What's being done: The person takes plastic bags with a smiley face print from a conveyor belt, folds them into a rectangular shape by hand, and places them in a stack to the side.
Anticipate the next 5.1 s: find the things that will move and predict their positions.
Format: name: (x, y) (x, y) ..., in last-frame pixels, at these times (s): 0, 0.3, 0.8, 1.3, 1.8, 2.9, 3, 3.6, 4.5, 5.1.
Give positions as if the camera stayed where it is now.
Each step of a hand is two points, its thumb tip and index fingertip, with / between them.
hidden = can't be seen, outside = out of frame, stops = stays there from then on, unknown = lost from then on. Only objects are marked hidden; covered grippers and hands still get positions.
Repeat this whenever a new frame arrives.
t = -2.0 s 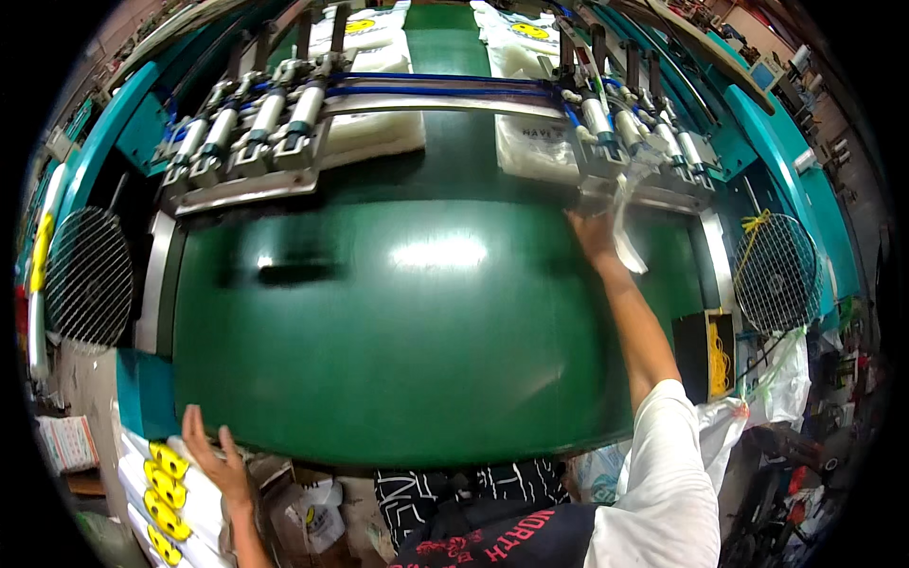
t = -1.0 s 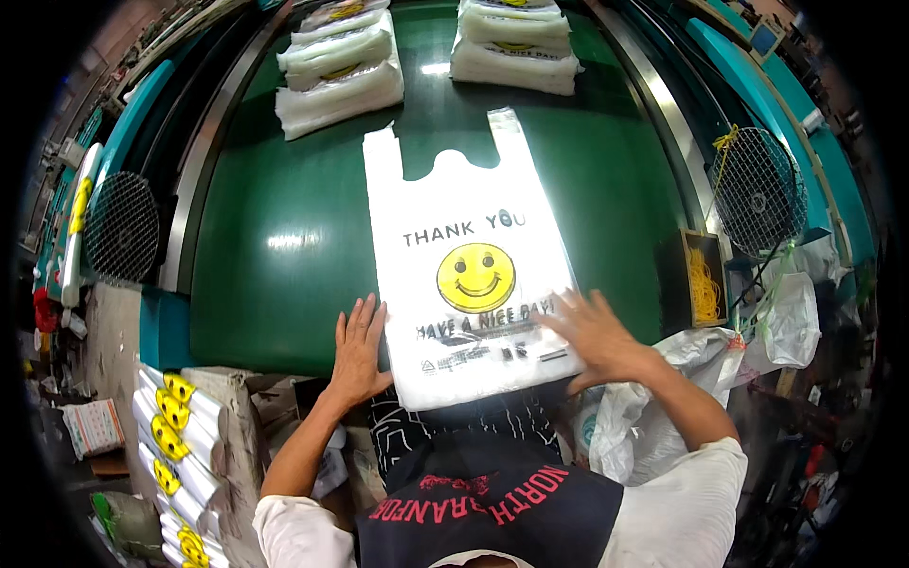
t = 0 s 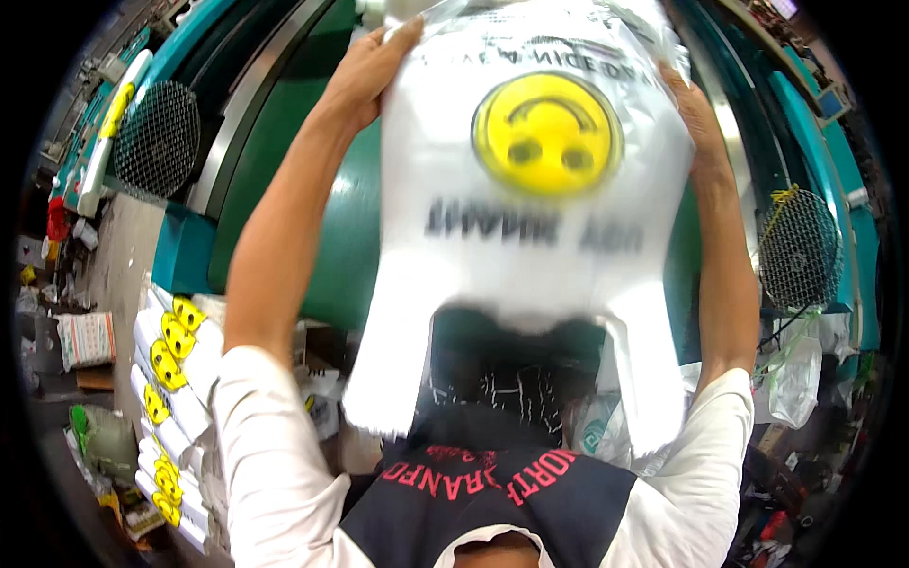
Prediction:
stack of smiley plastic bags: (537, 163) (493, 164) (490, 173) (489, 176) (490, 175) (490, 175) (490, 175) (490, 175) (490, 175) (480, 163)
single smiley plastic bag: hidden hidden hidden (473, 197) (444, 210) (441, 194) (442, 195) (468, 182) (555, 332) (640, 454)
left hand: (421, 27)/(429, 42) (420, 203)/(411, 191) (385, 298)/(385, 306) (414, 323)/(414, 326) (369, 278)/(372, 284) (402, 199)/(394, 196) (408, 194)/(400, 191) (396, 160)/(390, 152) (499, 344)/(511, 323) (412, 224)/(395, 176)
right hand: (659, 73)/(634, 74) (578, 239)/(587, 213) (570, 245)/(585, 211) (547, 252)/(558, 209) (419, 266)/(426, 257) (480, 249)/(490, 214) (487, 254)/(495, 221) (499, 249)/(504, 224) (633, 304)/(611, 296) (621, 360)/(628, 340)

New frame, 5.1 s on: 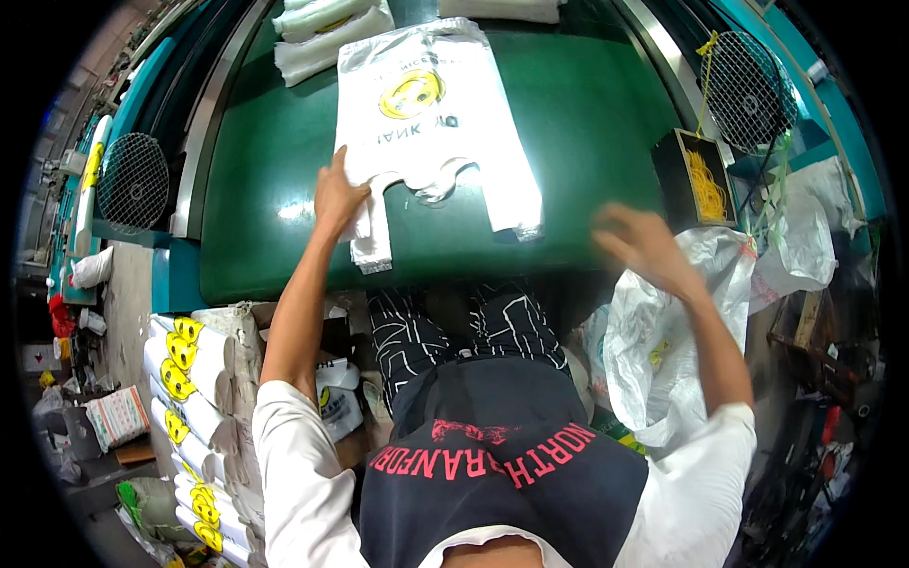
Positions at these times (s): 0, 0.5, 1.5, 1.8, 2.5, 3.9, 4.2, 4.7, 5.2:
stack of smiley plastic bags: (423, 121) (422, 102) stops
bundle of smiley plastic bags: hidden (428, 136) (423, 118) (422, 95) (440, 175) (469, 175) (512, 190) (537, 184) (549, 241)
left hand: (367, 185)/(342, 149) (407, 264)/(401, 230) (440, 226)/(444, 182) (432, 159)/(435, 130) (457, 212)/(448, 176) (466, 177)/(431, 179) (459, 193)/(459, 206) (472, 198)/(482, 199) (517, 267)/(522, 248)
right hand: (603, 252)/(605, 231) (538, 183)/(557, 138) (507, 183)/(483, 168) (468, 129)/(487, 135) (519, 152)/(514, 139) (703, 194)/(707, 188) (715, 168)/(716, 163) (720, 176)/(723, 171) (610, 196)/(577, 189)

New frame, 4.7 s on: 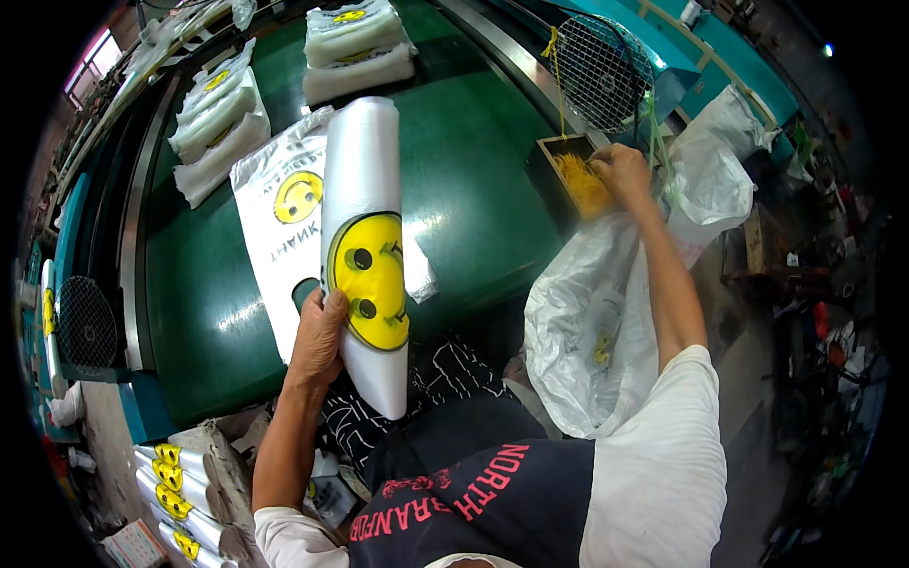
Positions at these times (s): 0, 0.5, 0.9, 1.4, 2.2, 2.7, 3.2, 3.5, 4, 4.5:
stack of smiley plastic bags: (288, 202) (288, 202) (288, 202) (310, 207) (315, 222) (306, 231) (307, 218) (312, 223) (295, 198) (295, 198)
bundle of smiley plastic bags: (366, 270) (410, 306) (192, 429) (154, 510) hidden hidden hidden hidden hidden hidden
left hand: (342, 289)/(361, 281) (401, 333)/(406, 313) (213, 429)/(219, 423) (208, 393)/(179, 377) (294, 330)/(289, 307) (307, 354)/(300, 329) (309, 254)/(309, 243) (337, 302)/(329, 255) (335, 280)/(326, 267) (324, 246)/(321, 215)
right hand: (590, 162)/(593, 156) (471, 236)/(444, 239) (350, 303)/(330, 280) (357, 268)/(345, 248) (409, 225)/(412, 208) (427, 256)/(433, 250) (339, 230)/(342, 242) (397, 241)/(367, 227) (395, 253)/(360, 220) (357, 187)/(375, 194)

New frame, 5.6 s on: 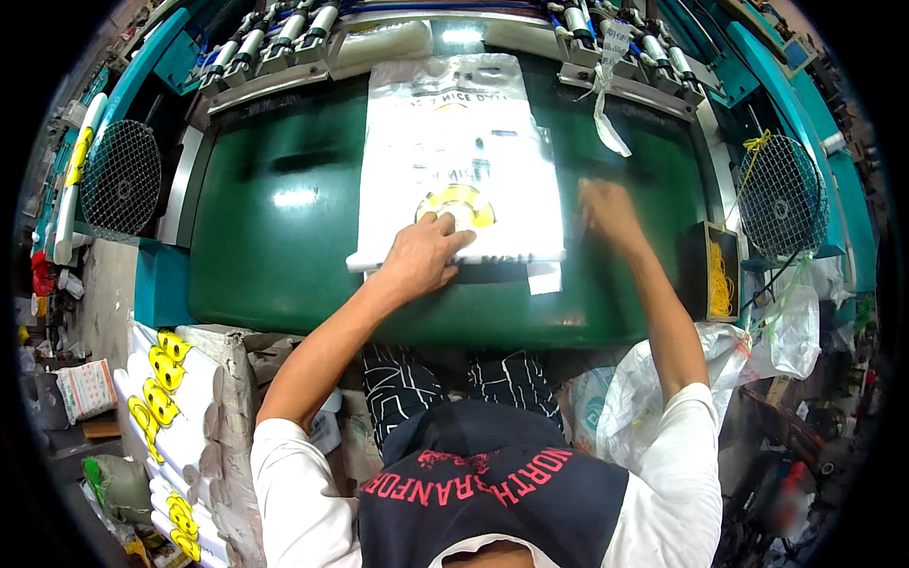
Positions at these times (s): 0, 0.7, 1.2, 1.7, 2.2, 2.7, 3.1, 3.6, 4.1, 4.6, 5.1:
bundle of smiley plastic bags: (457, 199) (464, 257) (463, 276) (464, 243) (473, 277) (539, 308) (536, 304) (512, 301) (568, 287) (596, 310) (534, 331)
yellow rubber band: hidden hidden hidden hidden hidden hidden hidden hidden (713, 246) (643, 305) (586, 405)
left hand: (450, 264)/(468, 232) (470, 285)/(469, 237) (448, 329)/(465, 273) (465, 248)/(454, 202) (471, 260)/(445, 261) (521, 312)/(521, 295) (513, 318)/(519, 298) (480, 321)/(493, 298) (541, 288)/(561, 268) (561, 295)/(599, 287) (499, 330)/(544, 318)
right hand: (580, 181)/(582, 205) (540, 227)/(532, 213) (509, 332)/(499, 276) (555, 210)/(567, 206) (717, 265)/(720, 264) (731, 261)/(734, 261) (735, 253)/(739, 252) (730, 252)/(731, 253) (722, 248)/(720, 247) (658, 307)/(654, 299) (587, 425)/(583, 415)

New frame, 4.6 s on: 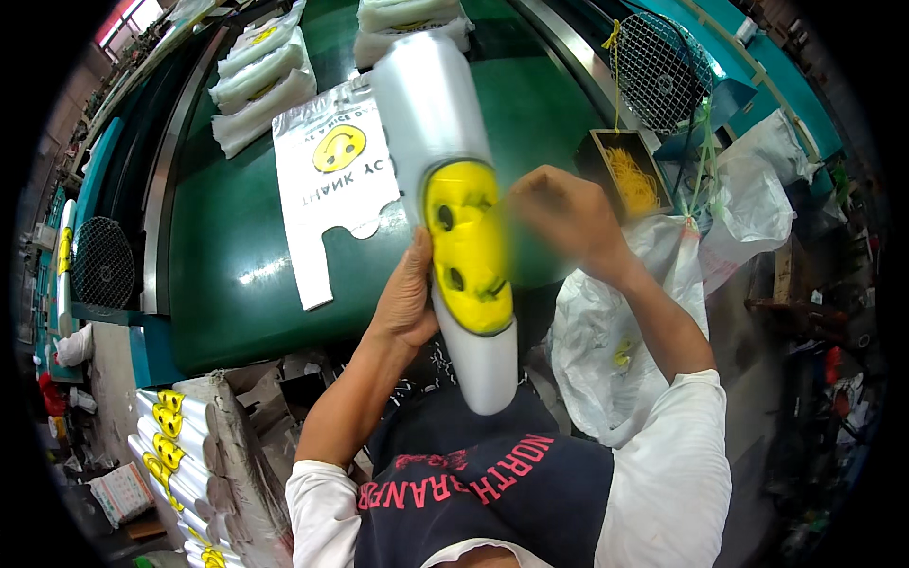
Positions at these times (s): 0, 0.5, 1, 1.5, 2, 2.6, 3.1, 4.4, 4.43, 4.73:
stack of smiley plastic bags: (338, 163) (338, 163) (338, 163) (338, 163) (338, 163) (361, 178) (359, 199) (347, 195) (346, 194) (381, 235)
bundle of smiley plastic bags: (462, 234) (412, 272) (390, 284) (357, 351) (169, 530) hidden hidden hidden hidden hidden
yellow rubber band: (508, 213) (468, 318) hidden hidden hidden hidden hidden hidden hidden hidden
left hand: (409, 227)/(466, 217) (369, 276)/(425, 262) (364, 280)/(405, 260) (330, 365)/(326, 353) (180, 547)/(183, 544) (302, 316)/(280, 278) (327, 325)/(327, 283) (369, 241)/(365, 223) (376, 238)/(373, 216) (419, 303)/(418, 250)
right hand: (523, 207)/(520, 204) (468, 334)/(480, 334) (433, 284)/(431, 264) (439, 232)/(404, 223) (307, 224)/(306, 159) (452, 225)/(447, 180) (481, 272)/(477, 236) (401, 207)/(426, 207) (398, 202)/(425, 205) (425, 182)/(433, 184)

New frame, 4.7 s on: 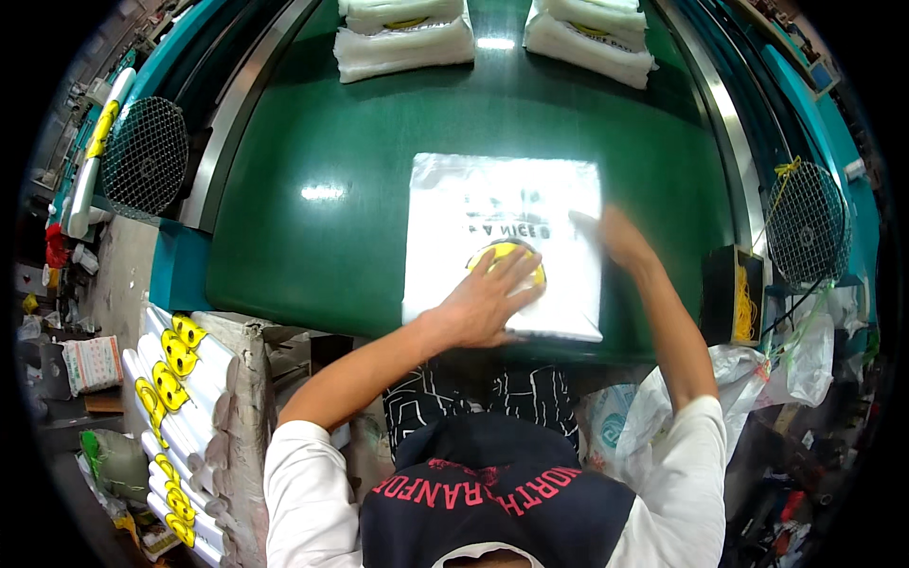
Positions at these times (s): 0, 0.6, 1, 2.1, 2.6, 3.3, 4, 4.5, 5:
stack of smiley plastic bags: (504, 248) (498, 270) (504, 259) (441, 378) (160, 427) hidden hidden hidden hidden
stack of smiley plastic bags: (405, 50) (405, 50) (405, 50) (405, 50) (405, 50) (409, 57) (485, 248) (610, 141) (482, 207)
left hand: (518, 337)/(541, 285) (501, 315)/(514, 273) (452, 246)/(447, 225) (413, 389)/(395, 365) (154, 440)/(159, 439) (318, 244)/(299, 207) (415, 314)/(423, 289) (527, 0)/outside (415, 221)/(381, 193)
right hand: (571, 215)/(573, 217) (563, 295)/(565, 256) (554, 247)/(574, 237) (669, 296)/(561, 293) (405, 274)/(390, 227) (445, 71)/(443, 71) (601, 357)/(596, 290) (733, 234)/(737, 191) (551, 262)/(573, 210)

